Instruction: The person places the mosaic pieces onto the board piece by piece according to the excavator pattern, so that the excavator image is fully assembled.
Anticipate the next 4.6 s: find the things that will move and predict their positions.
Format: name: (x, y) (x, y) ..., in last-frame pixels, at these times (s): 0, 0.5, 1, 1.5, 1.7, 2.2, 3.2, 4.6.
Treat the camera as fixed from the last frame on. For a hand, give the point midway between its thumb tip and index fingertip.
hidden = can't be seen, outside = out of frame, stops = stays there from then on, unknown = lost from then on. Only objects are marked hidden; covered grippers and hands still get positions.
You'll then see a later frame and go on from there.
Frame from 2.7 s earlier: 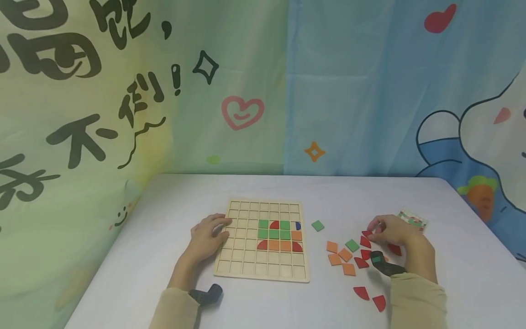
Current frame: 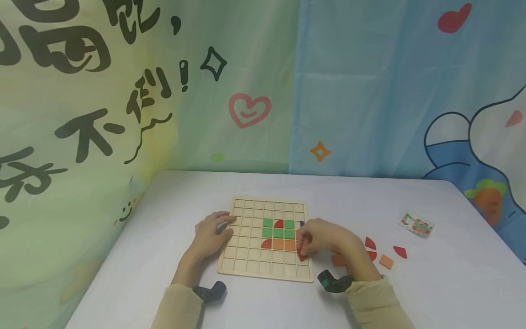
orange square tile: (337, 248) (337, 248) (337, 248) (337, 248) (337, 248) (336, 246) (319, 237) (290, 253)
right hand: (307, 250) (309, 252) (308, 250) (317, 241) (339, 234) (338, 242) (322, 234) (293, 249)

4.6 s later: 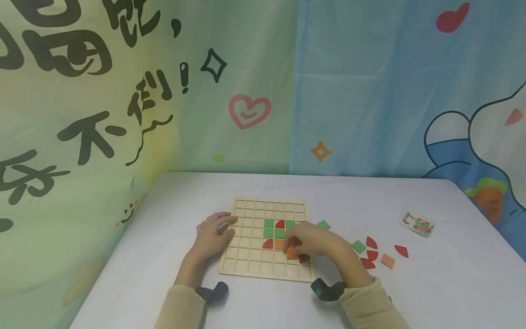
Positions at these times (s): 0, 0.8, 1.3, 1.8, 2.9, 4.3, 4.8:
orange square tile: (351, 255) (351, 255) (351, 255) (351, 255) (339, 232) (306, 231) (280, 251)
right hand: (295, 249) (295, 251) (318, 236) (352, 246) (341, 232) (310, 231) (287, 245)

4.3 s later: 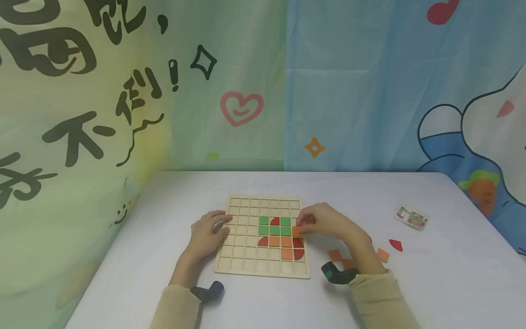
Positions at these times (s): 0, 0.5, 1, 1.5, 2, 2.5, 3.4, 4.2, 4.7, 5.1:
orange square tile: (301, 228) (275, 249) (275, 253) stops
red quarter-circle tile: (370, 239) (370, 239) (370, 239) (370, 239) (370, 239) (370, 239) (343, 214) (308, 212) (281, 221) (273, 229)
right hand: (304, 228) (281, 243) (282, 247) (282, 247) (292, 242) (356, 226) (343, 217) (308, 216) (282, 223) (273, 234)

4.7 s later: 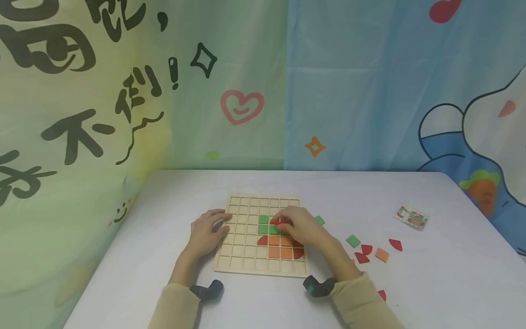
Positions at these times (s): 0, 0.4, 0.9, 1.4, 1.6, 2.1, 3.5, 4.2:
red quarter-circle tile: (281, 220) (273, 228) (262, 247) (262, 251) stops
right hand: (281, 223) (272, 233) (265, 243) (265, 247) (265, 248) (267, 246) (270, 249) (305, 217)

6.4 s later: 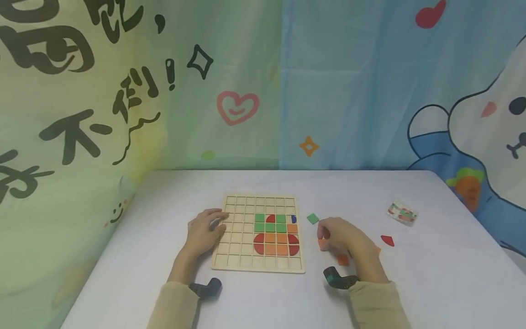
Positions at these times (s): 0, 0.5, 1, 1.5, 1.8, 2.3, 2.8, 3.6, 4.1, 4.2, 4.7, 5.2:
orange square tile: (324, 244) (324, 244) (323, 243) (298, 219) (260, 216) (250, 217) stops
red quarter-circle tile: (359, 246) (359, 246) (359, 246) (359, 246) (359, 246) (359, 246) (359, 246) (359, 246) (359, 246) (359, 246) (359, 242) (347, 215)
right hand: (328, 242) (326, 242) (324, 241) (299, 219) (265, 212) (254, 212) (256, 214) (333, 218) (348, 235) (352, 237) (361, 243) (344, 216)

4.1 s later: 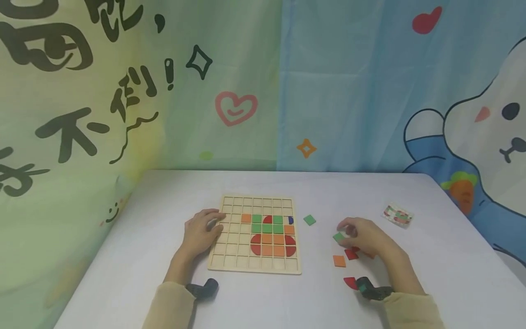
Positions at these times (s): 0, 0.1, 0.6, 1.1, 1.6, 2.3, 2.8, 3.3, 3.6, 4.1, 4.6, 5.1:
red quarter-circle tile: (356, 249) (356, 249) (355, 244) (343, 217) (283, 206) (258, 209) stops
right hand: (344, 236) (349, 238) (357, 245) (341, 218) (285, 205) (264, 204) (265, 205) (265, 206) (281, 207) (333, 230) (331, 224) (313, 217)

